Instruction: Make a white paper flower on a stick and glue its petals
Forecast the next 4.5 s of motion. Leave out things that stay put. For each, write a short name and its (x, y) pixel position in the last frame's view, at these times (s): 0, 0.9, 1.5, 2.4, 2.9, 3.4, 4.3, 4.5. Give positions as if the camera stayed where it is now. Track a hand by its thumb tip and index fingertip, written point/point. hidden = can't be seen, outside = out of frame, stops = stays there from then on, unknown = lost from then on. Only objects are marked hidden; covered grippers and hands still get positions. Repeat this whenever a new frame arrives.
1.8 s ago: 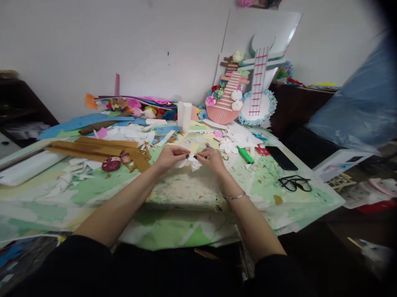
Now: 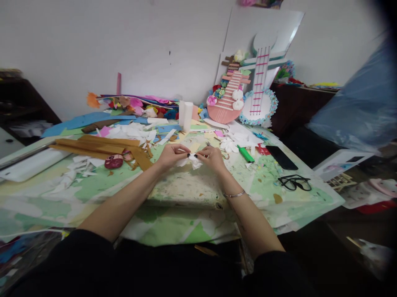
white paper flower: (190, 161) (190, 162) (190, 161) (191, 152) (180, 145) (184, 166) stops
thin wooden stick: hidden hidden hidden (199, 148) (206, 143) (193, 154) stops
left hand: (192, 156)/(190, 153) (191, 156)/(189, 154) (191, 156)/(189, 153) (190, 153)/(190, 145) (181, 142)/(176, 140) (192, 160)/(194, 155) (194, 160)/(192, 155) (194, 158)/(190, 154)
right hand: (196, 154)/(195, 158) (196, 154)/(195, 158) (196, 154)/(194, 156) (200, 149)/(198, 152) (212, 146)/(208, 150) (197, 153)/(194, 152) (193, 158)/(196, 158) (194, 156)/(198, 158)

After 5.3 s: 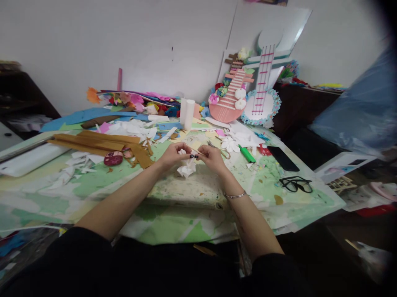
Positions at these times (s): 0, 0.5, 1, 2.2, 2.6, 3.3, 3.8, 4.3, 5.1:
right hand: (196, 155)/(198, 157) (195, 154)/(200, 153) (194, 154)/(197, 155) (195, 153)/(197, 155) (201, 153)/(192, 148) (201, 155)/(191, 150) (197, 153)/(194, 153) (198, 153)/(196, 155) (196, 154)/(199, 156)

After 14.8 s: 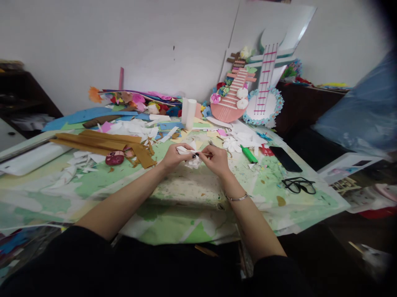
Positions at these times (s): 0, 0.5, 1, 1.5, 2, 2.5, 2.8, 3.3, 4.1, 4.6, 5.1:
white paper flower: (191, 157) (191, 157) (188, 152) (187, 151) (191, 162) (190, 159) (190, 158) (191, 164) (192, 166) stops
thin wooden stick: hidden hidden (197, 149) (204, 140) hidden hidden hidden hidden hidden hidden hidden
left hand: (195, 157)/(193, 152) (195, 157)/(193, 153) (192, 154)/(190, 149) (189, 153)/(189, 147) (193, 162)/(196, 157) (192, 160)/(191, 144) (189, 147)/(192, 145) (196, 147)/(195, 148) (197, 149)/(194, 154) (196, 152)/(196, 154) (198, 154)/(197, 154)
right hand: (198, 152)/(203, 157) (198, 152)/(203, 157) (203, 152)/(202, 154) (211, 147)/(208, 148) (210, 152)/(199, 145) (211, 152)/(199, 143) (208, 153)/(195, 146) (208, 153)/(194, 146) (205, 150)/(199, 152) (205, 149)/(200, 152) (200, 152)/(201, 155)

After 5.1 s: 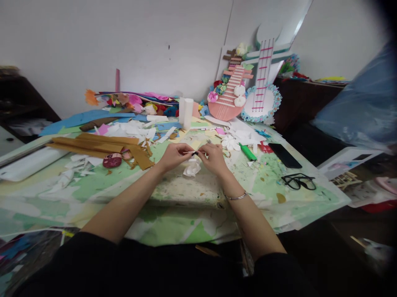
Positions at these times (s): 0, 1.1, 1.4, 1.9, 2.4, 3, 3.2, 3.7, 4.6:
left hand: (195, 154)/(195, 154) (192, 155)/(194, 153) (191, 155)/(193, 153) (192, 155)/(193, 151) (191, 154)/(192, 150) (193, 153)/(191, 151) (192, 151)/(190, 149) (192, 150)/(185, 150) (192, 148)/(185, 151)

